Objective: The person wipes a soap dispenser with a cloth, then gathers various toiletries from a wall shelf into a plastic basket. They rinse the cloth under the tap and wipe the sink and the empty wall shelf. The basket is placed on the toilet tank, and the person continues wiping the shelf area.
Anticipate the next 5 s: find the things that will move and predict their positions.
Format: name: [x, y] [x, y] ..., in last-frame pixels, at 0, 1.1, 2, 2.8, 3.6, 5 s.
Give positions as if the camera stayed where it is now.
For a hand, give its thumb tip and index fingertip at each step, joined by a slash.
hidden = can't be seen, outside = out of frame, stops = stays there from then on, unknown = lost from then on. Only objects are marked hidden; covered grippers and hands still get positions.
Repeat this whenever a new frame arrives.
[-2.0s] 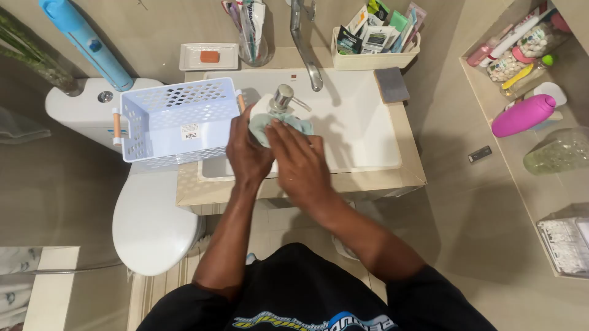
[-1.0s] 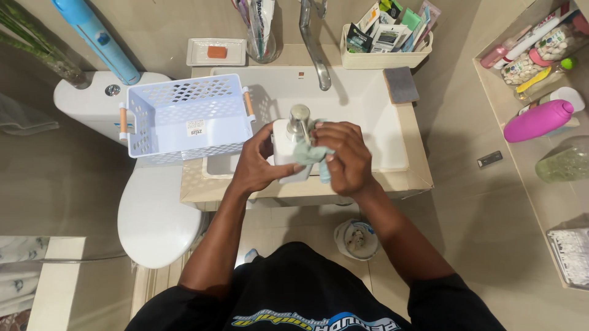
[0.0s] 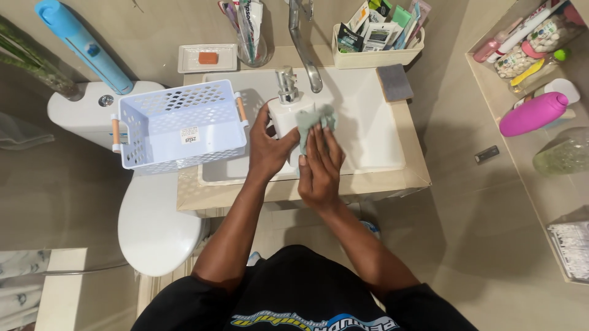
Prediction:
white pump soap dispenser: [291, 118] [295, 121] [288, 115] [307, 109] [307, 119] [304, 114]
light green cloth: [315, 121] [321, 128] [316, 115] [327, 121] [338, 124] [330, 121]
left hand: [299, 130]/[282, 100] [286, 130]/[289, 111] [292, 125]/[274, 112] [298, 137]/[286, 114] [314, 137]/[294, 106] [318, 131]/[295, 99]
right hand: [305, 155]/[310, 129] [298, 154]/[315, 117] [306, 147]/[319, 119] [299, 151]/[333, 108] [330, 131]/[343, 109] [323, 155]/[330, 121]

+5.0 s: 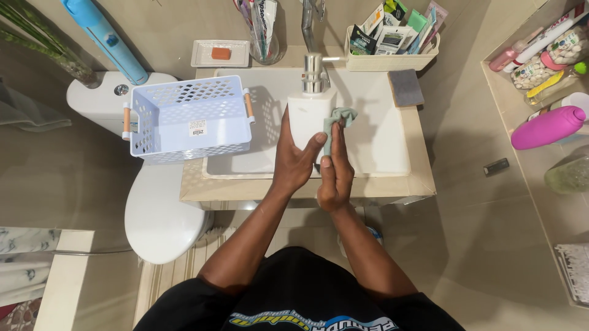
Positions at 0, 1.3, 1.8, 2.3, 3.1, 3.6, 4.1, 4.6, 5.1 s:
white pump soap dispenser: [311, 115] [307, 122] [316, 141] [333, 132] [364, 124] [352, 126] [329, 138] [300, 122] [329, 109]
light green cloth: [337, 123] [340, 111] [331, 174] [308, 121] [326, 134] [372, 123] [342, 165] [353, 168] [380, 143]
left hand: [324, 132]/[304, 100] [316, 138]/[297, 108] [290, 133]/[312, 137] [281, 120]/[300, 105] [315, 153]/[299, 164] [349, 156]/[324, 117] [328, 164]/[314, 127] [320, 151]/[301, 114] [355, 152]/[338, 117]
right hand: [329, 157]/[337, 123] [331, 141]/[343, 108] [350, 135]/[325, 119] [359, 138]/[337, 115] [370, 129]/[379, 111] [367, 141]/[368, 118] [357, 132]/[343, 118] [370, 145]/[364, 141] [344, 146]/[379, 124]

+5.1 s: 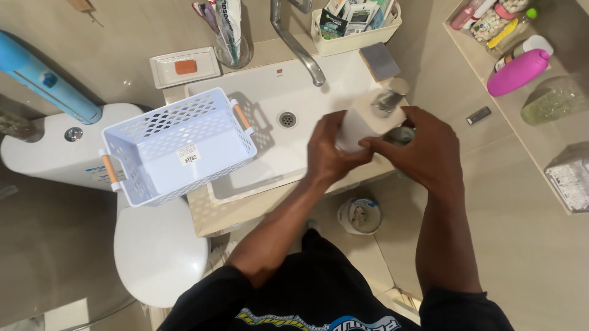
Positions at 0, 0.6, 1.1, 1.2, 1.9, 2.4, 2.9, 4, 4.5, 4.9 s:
white pump soap dispenser: [371, 120] [332, 75] [309, 30] [308, 29] [309, 19] [308, 24] [314, 28] stops
light green cloth: [400, 135] [358, 114] [357, 132] [360, 134] [362, 135] [358, 136] [335, 125] [215, 209] stops
pale blue plastic basket with wooden handles: [179, 147] [179, 147] [179, 147] [179, 147] [179, 147] [179, 147] [179, 147] [179, 147] [190, 140] [276, 140]
left hand: [372, 147]/[345, 115] [343, 90]/[319, 85] [324, 40]/[298, 36] [323, 37]/[297, 33] [326, 27]/[299, 26] [321, 39]/[292, 33] [335, 121]/[334, 128] [159, 221]/[159, 221] [129, 157]/[135, 163] [213, 140]/[215, 144]
right hand: [365, 145]/[394, 116] [346, 99]/[358, 77] [356, 105]/[356, 98] [359, 107]/[358, 100] [360, 108]/[359, 104] [357, 111]/[356, 105] [337, 110]/[335, 105] [248, 166]/[249, 167] [255, 122]/[259, 126] [343, 137]/[344, 140]

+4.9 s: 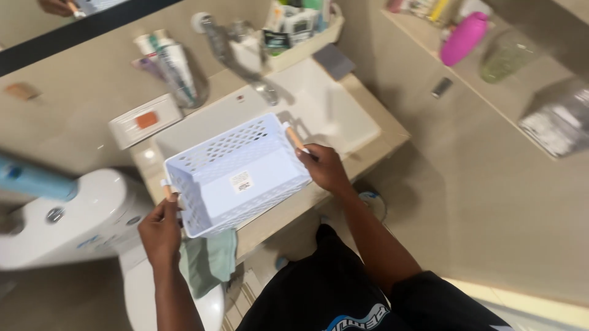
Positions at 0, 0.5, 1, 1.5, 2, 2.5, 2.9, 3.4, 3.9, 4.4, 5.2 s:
pale blue plastic basket with wooden handles: [237, 175] [355, 140] [366, 125] [364, 131] [365, 128] [366, 131] [366, 131] [365, 131] [369, 132] [364, 132] [362, 131]
empty clear plastic container: [569, 106] [569, 106] [569, 106] [569, 106] [569, 106] [571, 107] [568, 106] [395, 126] [399, 133] [400, 128] [400, 128]
clear box of cotton swabs: [554, 129] [554, 129] [554, 129] [554, 129] [554, 129] [554, 129] [554, 129] [554, 129] [554, 129] [534, 116] [538, 123]
left hand: [173, 198]/[178, 200] [301, 146]/[298, 143] [314, 116]/[313, 118] [318, 112]/[318, 110] [319, 103]/[321, 103] [320, 106]/[322, 106] [320, 105]/[322, 105] [321, 108]/[322, 108] [325, 109]/[325, 106] [320, 107]/[319, 106] [319, 104]/[319, 102]
right hand: [298, 153]/[301, 155] [418, 138]/[416, 139] [426, 133]/[422, 145] [441, 135]/[438, 135] [561, 122]/outside [546, 137]/outside [545, 134]/outside [398, 151]/[407, 121] [396, 151]/[401, 130] [505, 130]/[552, 94] [515, 144]/[547, 118]

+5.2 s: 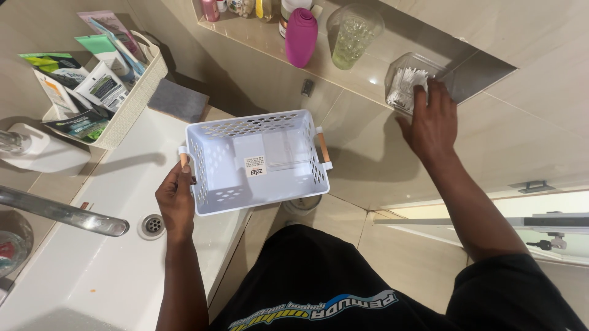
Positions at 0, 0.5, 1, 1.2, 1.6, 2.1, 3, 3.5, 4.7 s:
clear box of cotton swabs: [412, 86] [388, 106] [284, 139] [285, 136] [278, 136] stops
clear plastic cup with green contents: [355, 37] [355, 37] [355, 37] [355, 37] [355, 37] [350, 40] [321, 113] [305, 134] [308, 177]
left hand: [186, 167]/[188, 159] [188, 166]/[192, 158] [191, 167]/[192, 159] [192, 168]/[192, 160] [190, 169]/[192, 162] [192, 174]/[186, 163] stops
right hand: [401, 120]/[418, 89] [390, 133]/[394, 101] [293, 169]/[276, 145] [295, 166]/[278, 141] [290, 162]/[291, 121] [338, 41]/[383, 22] [334, 118]/[349, 55] [313, 145]/[322, 73] [298, 200]/[320, 146]

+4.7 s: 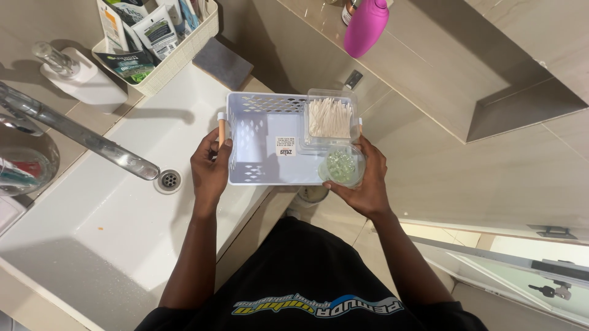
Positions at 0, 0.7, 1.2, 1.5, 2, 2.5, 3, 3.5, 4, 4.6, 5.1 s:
magenta bottle: [366, 28] [360, 28] [332, 45] [292, 165] [298, 169] stops
small flat cream box: [377, 10] [377, 10] [377, 10] [377, 10] [377, 10] [377, 10] [377, 10] [359, 23] [349, 43] [267, 136] [270, 136]
right hand: [325, 186]/[361, 137] [353, 35]/[390, 14] [326, 62]/[342, 29] [293, 183]/[289, 156] [302, 183]/[301, 161] [313, 181]/[292, 144] [381, 32]/[384, 11] [383, 34]/[385, 11] [370, 52]/[369, 31] [275, 121]/[275, 126] [277, 122]/[277, 126]

